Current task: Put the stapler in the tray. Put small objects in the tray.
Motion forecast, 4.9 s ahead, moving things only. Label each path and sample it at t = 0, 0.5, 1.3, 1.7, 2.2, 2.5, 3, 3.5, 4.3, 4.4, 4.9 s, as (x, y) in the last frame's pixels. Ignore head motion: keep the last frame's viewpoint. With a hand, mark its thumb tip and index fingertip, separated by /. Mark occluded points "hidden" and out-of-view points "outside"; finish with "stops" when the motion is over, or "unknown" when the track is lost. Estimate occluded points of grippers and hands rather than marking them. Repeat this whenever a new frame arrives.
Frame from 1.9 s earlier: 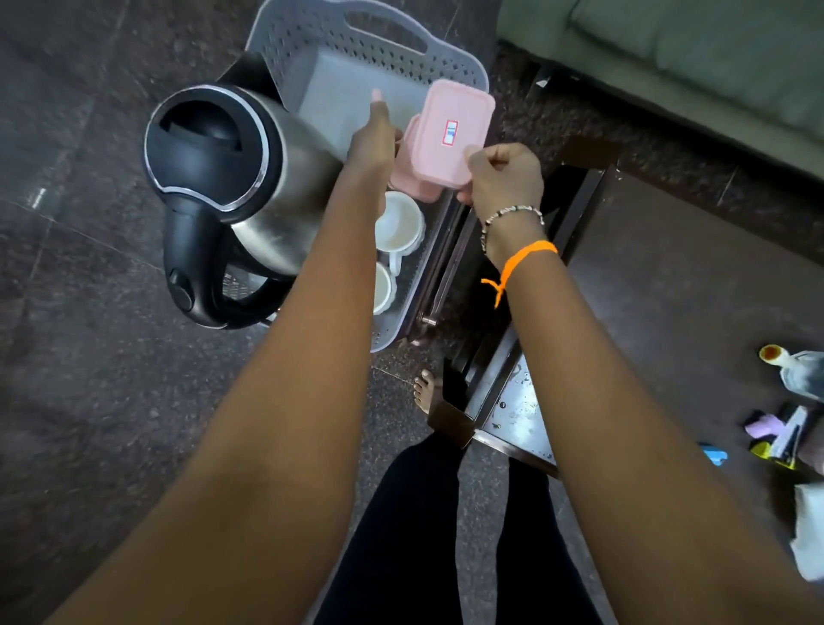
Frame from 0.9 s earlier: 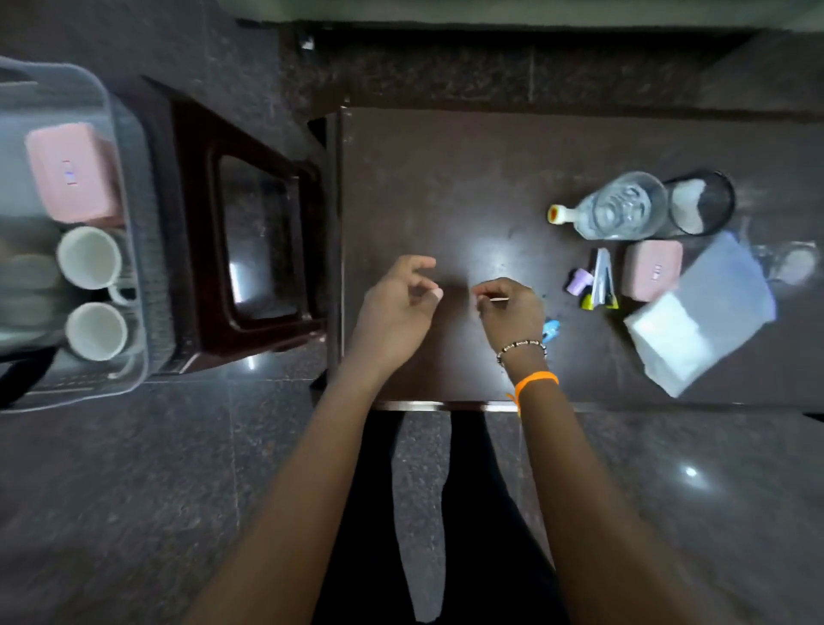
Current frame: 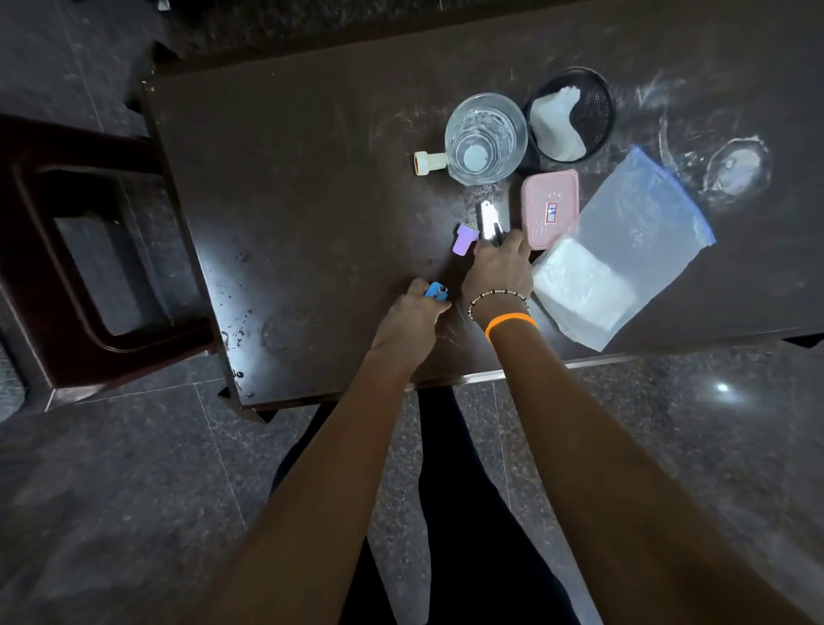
small blue stapler: (438, 291) (371, 308) outside outside outside outside stops
yellow and silver stapler: (489, 225) (468, 248) outside outside outside stops
small purple stamp: (465, 238) (465, 238) (465, 238) (465, 238) (465, 238) (465, 238) (465, 238) (464, 279) (374, 289) (348, 292) outside
small white stamp with orange end: (429, 162) (429, 162) (429, 162) (429, 162) (429, 162) (429, 162) (429, 162) (429, 162) (323, 259) (292, 282) outside
left hand: (425, 317)/(446, 300) (358, 329)/(373, 326) outside outside outside outside (274, 345)/(293, 345) (385, 250)/(408, 241) (337, 277)/(329, 290) (302, 292)/(295, 313) outside
right hand: (488, 266)/(487, 249) (466, 291)/(468, 269) outside outside outside outside (402, 335)/(411, 309) (457, 283)/(455, 270) (367, 295)/(364, 279) (338, 296)/(336, 281) outside

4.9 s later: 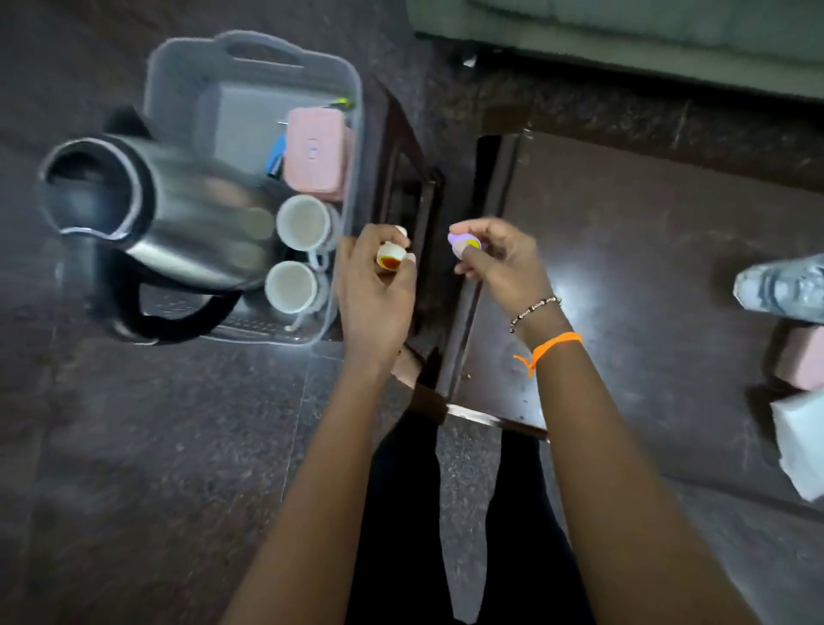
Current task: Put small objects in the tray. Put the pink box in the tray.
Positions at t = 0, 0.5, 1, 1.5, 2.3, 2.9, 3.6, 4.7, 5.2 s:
pink lidded box: (803, 357) (803, 357) (803, 357) (803, 357) (803, 357) (804, 353) (640, 338) (241, 92) (212, 102)
small purple stamp: (463, 242) (317, 87) (251, 148) stops
small white stamp with orange end: (391, 254) (340, 208) (299, 172) (265, 143) stops
left hand: (408, 260)/(409, 241) (254, 121)/(255, 100) (261, 126)/(266, 106) (423, 213)/(443, 202) (756, 405)/(771, 411) (795, 390)/(804, 384) (641, 368)/(665, 374) (290, 207)/(276, 175) (296, 222)/(276, 183)
right hand: (458, 249)/(452, 232) (322, 86)/(306, 74) (328, 89)/(299, 79) (477, 215)/(458, 195) (809, 425)/(792, 399) outside (696, 363)/(687, 346) (263, 58)/(244, 49) (226, 58)/(214, 61)

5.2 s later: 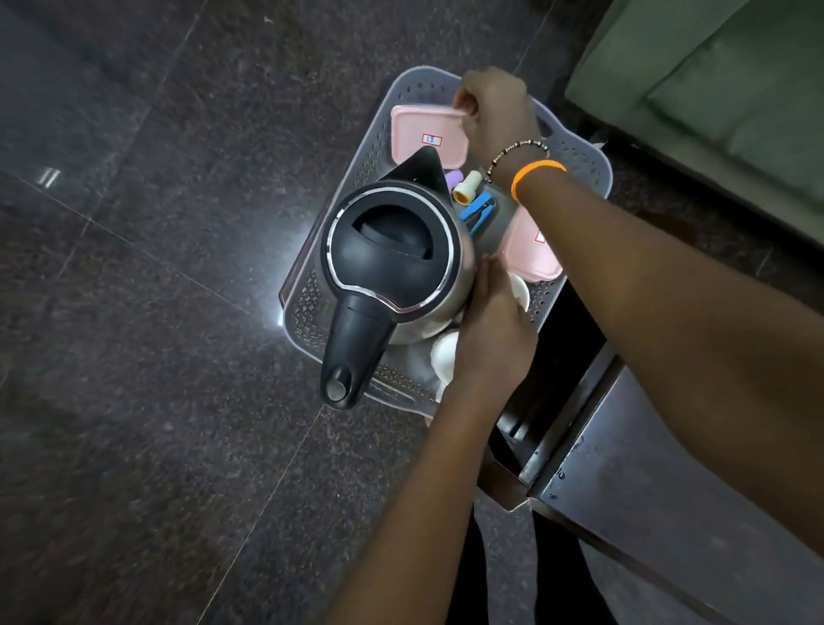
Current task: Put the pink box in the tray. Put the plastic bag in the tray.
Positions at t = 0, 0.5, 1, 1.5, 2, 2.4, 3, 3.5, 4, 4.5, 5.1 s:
pink lidded box: (429, 137) (421, 161) (421, 161) (421, 161) (421, 161) (421, 161) (421, 161) (421, 161) (421, 161) (421, 161) hidden
clear zip bag with white contents: outside outside outside outside outside (817, 579) (806, 574) (800, 552) (726, 514) (575, 379) (503, 160)
left hand: (508, 305)/(490, 253) (506, 305)/(492, 252) (589, 344)/(597, 309) (788, 533)/(798, 517) outside (823, 582)/(809, 562) outside/(819, 567) (806, 565)/outside (709, 476)/(725, 489) (549, 367)/(533, 343) (507, 324)/(521, 313)
right hand: (485, 109)/(460, 102) (483, 133)/(460, 120) (649, 328)/(632, 311) outside outside (781, 620)/(806, 583) outside outside (812, 511)/outside (650, 411)/(682, 392) (566, 204)/(556, 170)

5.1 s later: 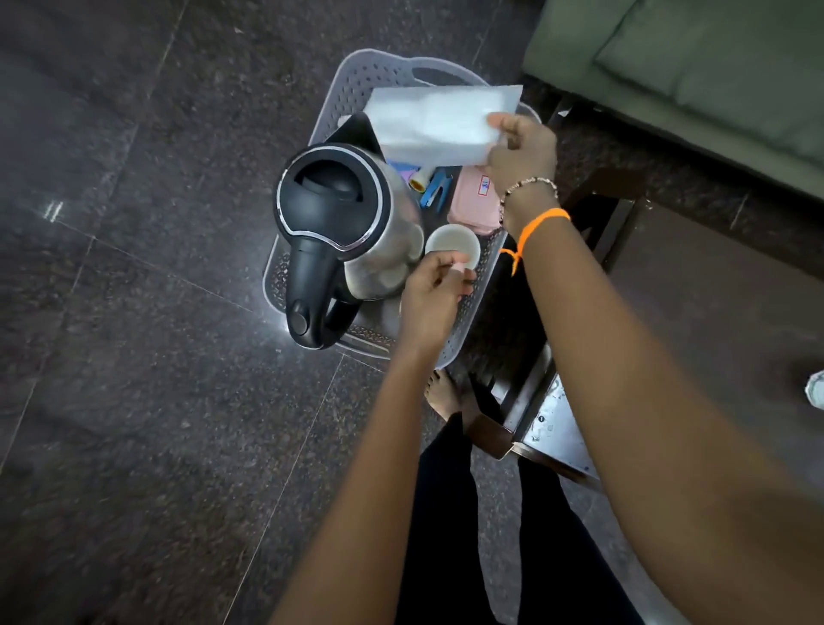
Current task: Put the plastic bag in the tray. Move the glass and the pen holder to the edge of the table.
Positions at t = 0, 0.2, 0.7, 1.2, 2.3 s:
clear zip bag with white contents: (438, 124) (400, 135) (400, 139) (400, 139) hidden
left hand: (455, 268)/(467, 257) (457, 265)/(470, 257) (470, 257)/(484, 254) (631, 356)/(650, 354) outside
right hand: (498, 158)/(488, 129) (465, 154)/(449, 138) (508, 181)/(478, 170) (713, 375)/(694, 360) outside

